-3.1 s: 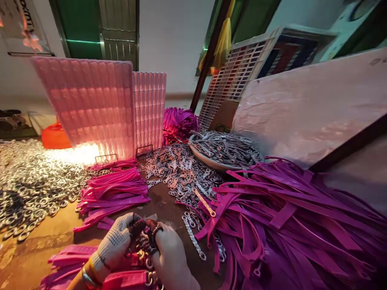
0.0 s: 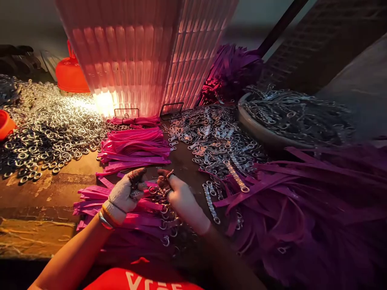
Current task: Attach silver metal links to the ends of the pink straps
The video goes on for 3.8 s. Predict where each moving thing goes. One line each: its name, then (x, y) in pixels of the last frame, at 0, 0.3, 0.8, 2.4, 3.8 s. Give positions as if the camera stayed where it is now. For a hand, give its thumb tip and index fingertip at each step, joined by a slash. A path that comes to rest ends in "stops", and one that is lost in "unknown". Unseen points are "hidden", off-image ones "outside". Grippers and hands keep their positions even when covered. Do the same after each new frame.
bunch of small silver rings: (137, 193) (151, 193) (149, 187) (123, 186) hidden
pink strap: hidden hidden hidden (128, 165) (156, 229)
silver metal link: (158, 188) (164, 192) (163, 190) (149, 177) (158, 208)
left hand: (144, 174)/(145, 173) (148, 194)/(149, 194) (149, 186)/(147, 189) (130, 170)/(129, 172) (157, 217)/(147, 228)
right hand: (165, 187)/(155, 174) (180, 193)/(167, 177) (176, 194)/(165, 178) (153, 177)/(151, 177) (165, 219)/(162, 222)

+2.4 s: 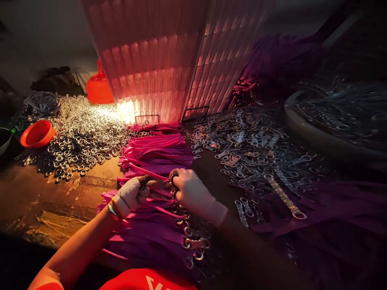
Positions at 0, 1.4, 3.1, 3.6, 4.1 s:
bunch of small silver rings: (143, 193) hidden hidden (164, 197) (171, 195)
pink strap: (148, 172) (178, 247) (158, 207) hidden hidden
silver metal link: (170, 186) (180, 223) (200, 227) hidden hidden
silver metal link: hidden hidden hidden (221, 153) (179, 193)
left hand: (150, 178)/(149, 180) (179, 234)/(168, 243) (142, 191)/(142, 188) (170, 181)/(173, 180) (178, 182)/(180, 179)
right hand: (175, 187)/(172, 186) (188, 237)/(185, 240) (212, 217)/(209, 209) (223, 154)/(222, 157) (180, 194)/(171, 182)

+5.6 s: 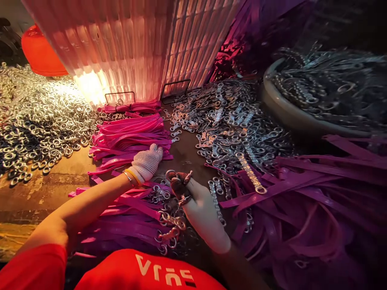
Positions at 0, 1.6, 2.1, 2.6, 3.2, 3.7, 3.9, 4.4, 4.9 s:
bunch of small silver rings: hidden hidden (111, 191) (130, 200) (143, 213) (137, 199) (132, 197) (122, 194) (110, 190)
pink strap: (136, 160) (145, 207) (130, 204) hidden hidden hidden hidden hidden hidden
pink strap: hidden hidden hidden (137, 164) (137, 164) (137, 164) (132, 164) (139, 165) (118, 180)
silver metal link: (171, 185) (151, 203) (171, 220) hidden hidden hidden hidden hidden hidden
silver metal link: hidden hidden hidden (187, 155) (159, 209) (152, 197) (153, 169) (129, 179) (133, 196)
right hand: (173, 183)/(164, 176) (152, 209)/(154, 201) (188, 157)/(192, 159) (189, 157)/(182, 156) (173, 214)/(165, 212) (150, 193)/(154, 201) (156, 171)/(155, 169) (132, 181)/(130, 177) (131, 196)/(126, 195)

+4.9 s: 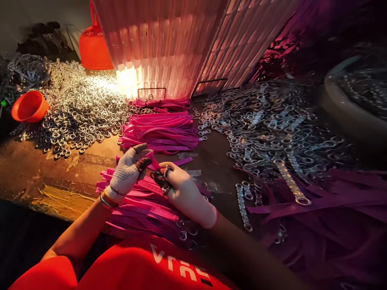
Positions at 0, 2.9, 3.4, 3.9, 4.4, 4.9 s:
bunch of small silver rings: (141, 169) (157, 186) (165, 195) (158, 193) hidden hidden
pink strap: (151, 160) (167, 195) hidden hidden hidden hidden
silver metal link: (162, 177) (199, 212) hidden hidden hidden hidden
silver metal link: hidden (234, 162) (183, 197) (170, 194) (177, 175) (183, 183)
left hand: (152, 159)/(151, 151) (170, 185)/(164, 183) (174, 182)/(175, 190) (171, 188)/(163, 196) (131, 151)/(135, 149) (122, 143)/(121, 139)
right hand: (159, 178)/(154, 177) (231, 164)/(222, 155) (182, 199)/(174, 178) (178, 199)/(176, 197) (181, 179)/(181, 185) (190, 192)/(182, 184)

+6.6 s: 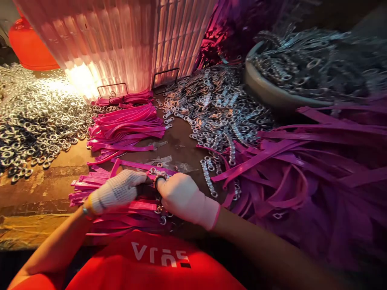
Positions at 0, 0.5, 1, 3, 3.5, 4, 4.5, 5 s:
bunch of small silver rings: hidden (110, 175) (129, 183) hidden hidden hidden hidden (126, 187)
pink strap: (148, 177) (134, 175) hidden hidden hidden hidden hidden hidden
pink strap: hidden hidden (121, 149) hidden (148, 167) (138, 166) (128, 177) (142, 187)
silver metal link: (156, 179) (169, 183) hidden hidden hidden hidden hidden hidden
silver metal link: hidden hidden (191, 130) (154, 177) (155, 182) (149, 187) (161, 179) (165, 187)
left hand: (141, 189)/(148, 194) (122, 166)/(126, 167) (139, 168)/(142, 176) unknown
right hand: (166, 188)/(164, 187) (191, 148)/(187, 146) (197, 138)/(189, 138) (164, 186)/(150, 180) (166, 189)/(160, 189) (165, 193)/(160, 191) (170, 191)/(172, 190) (205, 139)/(205, 142)

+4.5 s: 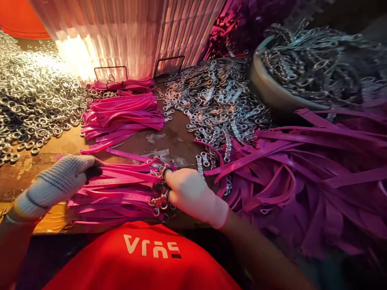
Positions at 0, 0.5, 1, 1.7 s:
bunch of small silver rings: hidden (121, 179) (129, 185) (123, 188)
pink strap: (124, 168) (138, 179) hidden hidden
silver metal link: (158, 172) (162, 181) hidden hidden
silver metal link: hidden (202, 136) (151, 172) (140, 181)
left hand: (102, 173)/(106, 171) (130, 165)/(137, 164) (142, 169)/(139, 184) (132, 172)/(129, 184)
right hand: (166, 185)/(168, 184) (204, 135)/(203, 137) (161, 174)/(147, 163) (145, 186)/(145, 192)

